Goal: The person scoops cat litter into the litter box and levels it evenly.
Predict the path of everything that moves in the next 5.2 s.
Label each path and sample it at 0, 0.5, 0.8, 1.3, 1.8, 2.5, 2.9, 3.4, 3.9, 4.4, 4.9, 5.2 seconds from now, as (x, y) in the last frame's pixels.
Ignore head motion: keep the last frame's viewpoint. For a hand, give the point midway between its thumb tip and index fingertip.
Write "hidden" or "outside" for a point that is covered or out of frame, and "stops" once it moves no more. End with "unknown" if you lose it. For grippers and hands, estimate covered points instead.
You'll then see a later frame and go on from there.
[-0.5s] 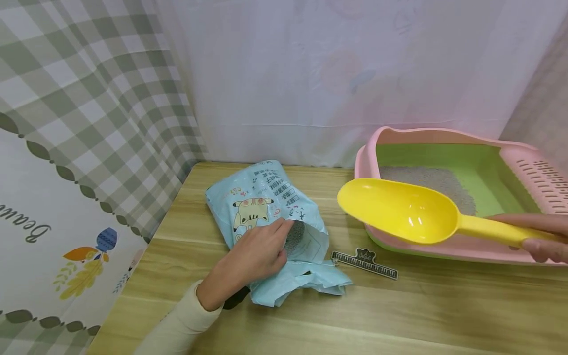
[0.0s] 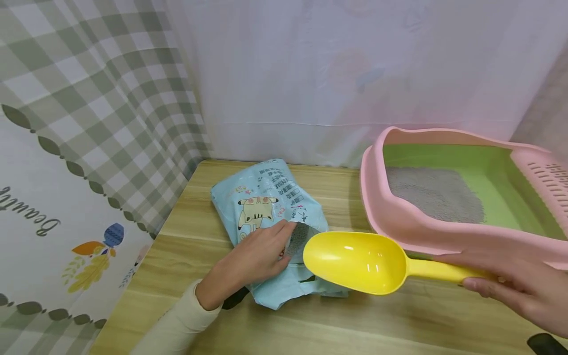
yellow plastic scoop: (377, 264) (347, 264) (342, 268) (330, 262) (319, 252) (309, 242) (308, 241) (308, 236) (309, 238) (316, 249) (325, 259) (332, 266)
right hand: (452, 274) (396, 284) (381, 285) (367, 279) (350, 274) (330, 260) (323, 256) (321, 249) (322, 250) (339, 270) (358, 291) (371, 299)

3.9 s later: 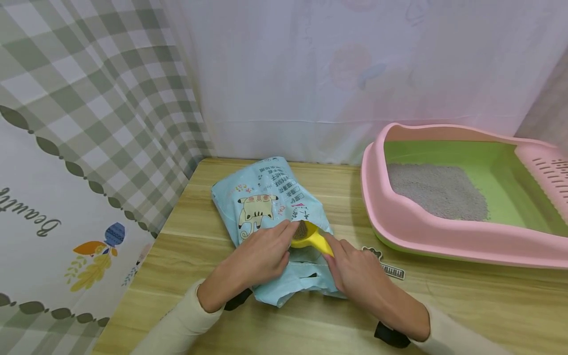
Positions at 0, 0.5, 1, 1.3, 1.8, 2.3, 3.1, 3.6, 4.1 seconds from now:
yellow plastic scoop: (309, 237) (316, 248) (325, 258) (332, 265) (342, 272) (352, 281) (368, 275) (390, 247) (412, 219)
right hand: (322, 249) (339, 269) (358, 290) (371, 299) (386, 310) (396, 316) (424, 315) (453, 285) (467, 249)

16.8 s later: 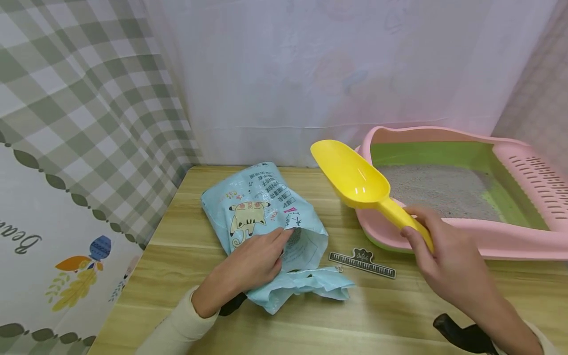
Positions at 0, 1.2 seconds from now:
yellow plastic scoop: (360, 183) (332, 192)
right hand: (402, 223) (356, 226)

